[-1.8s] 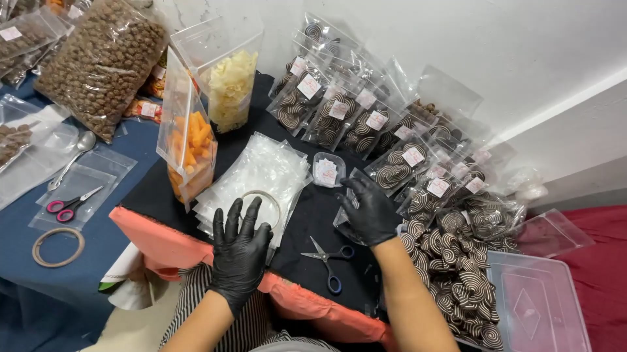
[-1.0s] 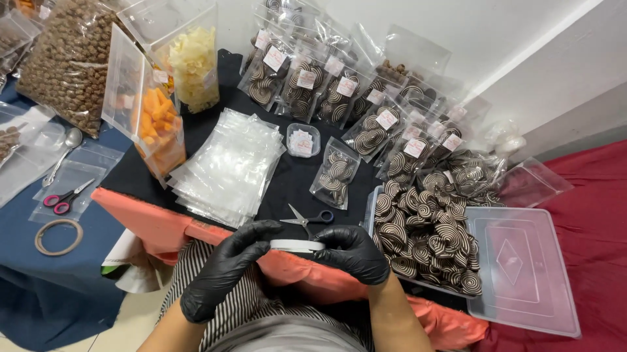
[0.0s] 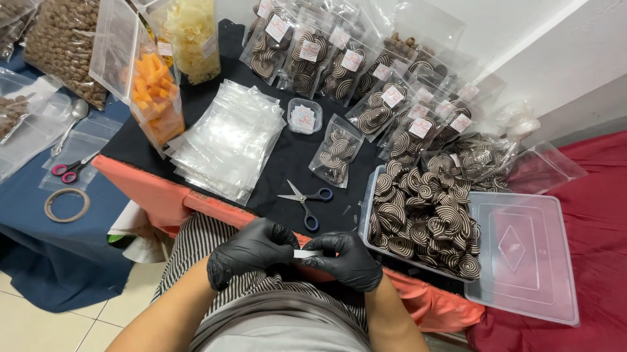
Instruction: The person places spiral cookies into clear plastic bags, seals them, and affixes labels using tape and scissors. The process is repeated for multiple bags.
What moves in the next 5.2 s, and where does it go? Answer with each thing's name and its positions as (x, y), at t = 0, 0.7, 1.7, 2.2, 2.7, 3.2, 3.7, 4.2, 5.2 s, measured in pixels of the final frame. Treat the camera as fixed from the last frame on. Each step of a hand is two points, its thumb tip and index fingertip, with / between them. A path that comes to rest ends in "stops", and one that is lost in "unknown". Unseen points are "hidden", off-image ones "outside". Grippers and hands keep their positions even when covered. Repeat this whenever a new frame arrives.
roll of clear tape: (305, 253) (307, 251) (310, 258) (310, 260) (311, 266) (320, 272) (326, 273) (324, 273) (316, 250)
left hand: (290, 255)/(296, 261) (281, 259)/(294, 251) (299, 262)/(307, 264) (284, 262)/(298, 259) (291, 269)/(297, 261) (303, 282)/(314, 276) (312, 275)/(317, 269) (313, 275)/(319, 270) (313, 285)/(334, 268)
right hand: (304, 260)/(303, 253) (324, 253)/(325, 245) (328, 252)/(328, 245) (326, 262)/(324, 250) (327, 264)/(327, 257) (341, 267)/(339, 263) (347, 273)/(343, 269) (342, 270)/(340, 266) (347, 265)/(342, 264)

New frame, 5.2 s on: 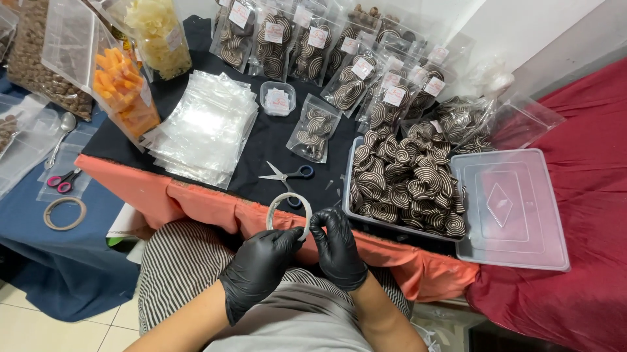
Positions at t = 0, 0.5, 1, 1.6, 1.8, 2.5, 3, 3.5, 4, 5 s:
roll of clear tape: (289, 217) (284, 218) (280, 218) (286, 232) (290, 231) (179, 171) (184, 147) (190, 143) stops
left hand: (289, 251)/(306, 230) (279, 254)/(300, 231) (293, 242)/(303, 240) (290, 268)/(291, 245) (275, 257)/(274, 254) (199, 188)/(194, 179) (211, 164)/(196, 146) (277, 102)/(278, 99) (274, 95)/(283, 85) (273, 177)/(270, 165)
right hand: (316, 225)/(313, 225) (310, 227)/(312, 227) (317, 229)/(312, 227) (314, 225)/(313, 223) (322, 216)/(320, 215) (310, 163)/(309, 163) (291, 149)/(293, 147) (281, 160)/(283, 157) (284, 158)/(285, 156) (288, 157)/(290, 153)

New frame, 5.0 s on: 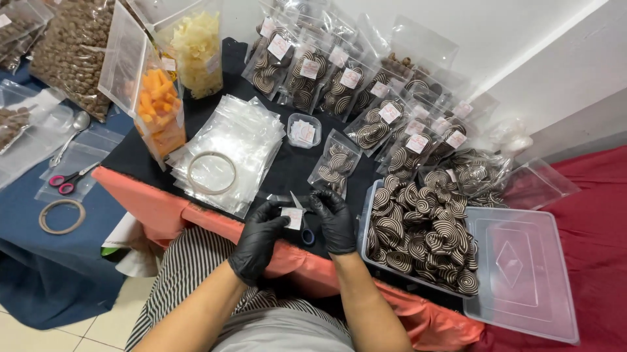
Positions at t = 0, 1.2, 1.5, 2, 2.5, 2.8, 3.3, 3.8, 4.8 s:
blue-handled scissors: (304, 215) (304, 215) (304, 215) (304, 215) (310, 211) (313, 220) (318, 238) (329, 217) (297, 200)
small white label with red print: (291, 218) (303, 200) (306, 201) (305, 200) (301, 198) (295, 199) (304, 210) (293, 221) (291, 222)
left hand: (296, 215)/(292, 202) (303, 199)/(292, 187) (298, 197)/(290, 189) (297, 198)/(290, 189) (296, 198)/(288, 188) (291, 200)/(282, 189) (302, 210)/(290, 199) (286, 222)/(277, 209) (285, 221)/(277, 208)
right hand: (312, 195)/(314, 191) (314, 198)/(319, 195) (314, 202)/(322, 200) (312, 201)/(321, 197) (306, 232)/(311, 225) (316, 236)/(323, 219) (317, 252)/(324, 237) (334, 247)/(330, 215) (314, 192)/(301, 198)

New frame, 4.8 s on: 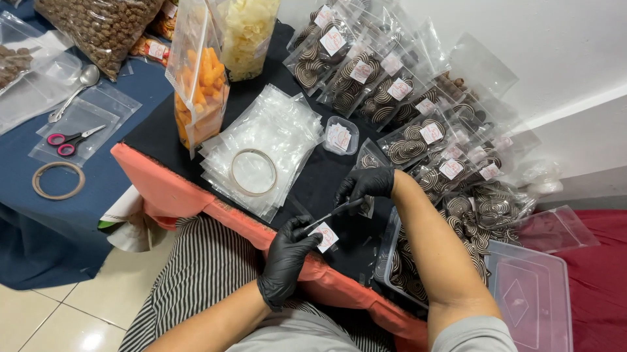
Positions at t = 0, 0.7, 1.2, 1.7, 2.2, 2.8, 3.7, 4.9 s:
blue-handled scissors: (332, 213) (331, 214) (364, 224) (357, 253) (374, 261) (425, 278) stops
small white label with red print: (324, 237) (324, 240) (325, 247) (300, 189) (300, 188) (383, 239) (436, 272) (440, 283)
clear bag of spiral cookies: (368, 166) (368, 166) (368, 166) (368, 166) (368, 166) (368, 166) (393, 200) (412, 272)
left hand: (318, 235)/(310, 219) (321, 238)/(314, 220) (321, 244)/(312, 222) (304, 188)/(286, 169) (302, 188)/(287, 169) (371, 234)/(366, 210) (403, 236)/(397, 209) (441, 294)/(439, 268)
right hand: (354, 210)/(338, 212) (349, 216)/(342, 218) (375, 234)/(380, 224) (348, 270)/(360, 250) (350, 268)/(367, 252) (381, 245)/(387, 246) (438, 282)/(455, 264) (438, 290)/(453, 280)

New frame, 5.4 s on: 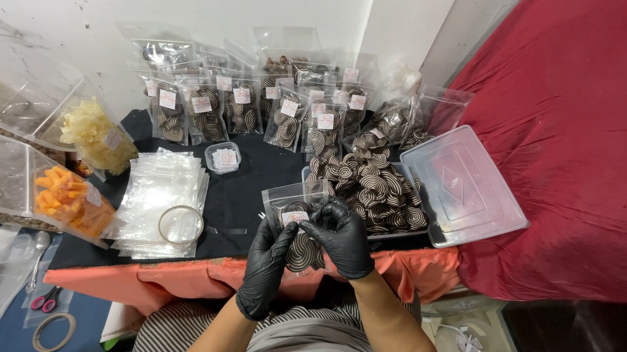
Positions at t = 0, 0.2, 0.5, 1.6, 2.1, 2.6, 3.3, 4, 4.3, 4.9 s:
small white label with red print: (295, 220) (295, 221) (296, 223) (294, 221) (279, 218) (273, 216) (278, 221) (282, 232) (276, 237) (256, 99)
clear bag of spiral cookies: (297, 227) (296, 227) (297, 229) (296, 228) (283, 225) (274, 225) (281, 230) (284, 250) (277, 253) (257, 107)
left hand: (293, 226)/(290, 210) (293, 225)/(292, 208) (288, 222)/(293, 210) (278, 223)/(286, 215) (284, 223)/(277, 215) (281, 216)/(271, 205) (285, 221)/(279, 214) (270, 216)/(282, 218) (250, 241)/(268, 232) (182, 236)/(207, 223)
right hand: (301, 221)/(310, 220) (303, 225)/(325, 200) (311, 219)/(329, 199) (307, 217)/(323, 196) (301, 219)/(297, 210) (299, 235)/(286, 219) (302, 223)/(304, 213) (302, 200)/(298, 190) (284, 206)/(280, 204) (272, 80)/(271, 74)

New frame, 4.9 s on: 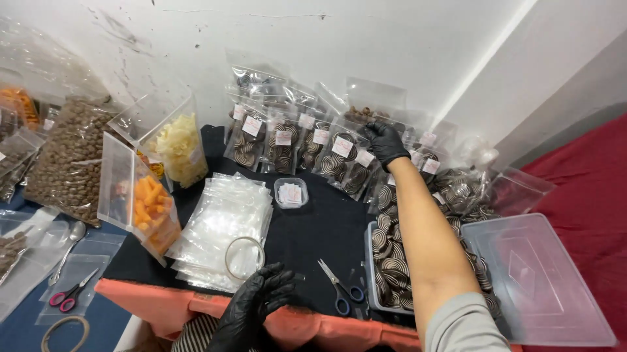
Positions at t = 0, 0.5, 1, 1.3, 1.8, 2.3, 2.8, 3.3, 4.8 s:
small white label with red print: (342, 147) (324, 145) stops
clear bag of spiral cookies: (340, 154) (321, 155) stops
empty clear plastic bag: hidden hidden hidden (224, 208) (243, 164) (290, 325) (337, 315) (340, 316) (337, 244)
left hand: (257, 278)/(278, 266) (260, 267)/(274, 257) (221, 280)/(216, 261) (219, 279)/(211, 262) (231, 281)/(229, 265) (352, 349)/(331, 289) outside/(363, 336) outside/(393, 351) (374, 274)/(370, 267)
right hand: (362, 132)/(360, 125) (341, 128)/(342, 121) (271, 179)/(271, 171) (253, 196)/(253, 187) (284, 172)/(288, 166) (350, 322)/(349, 314) (384, 340)/(385, 333) (386, 350)/(388, 331) (379, 276)/(379, 249)

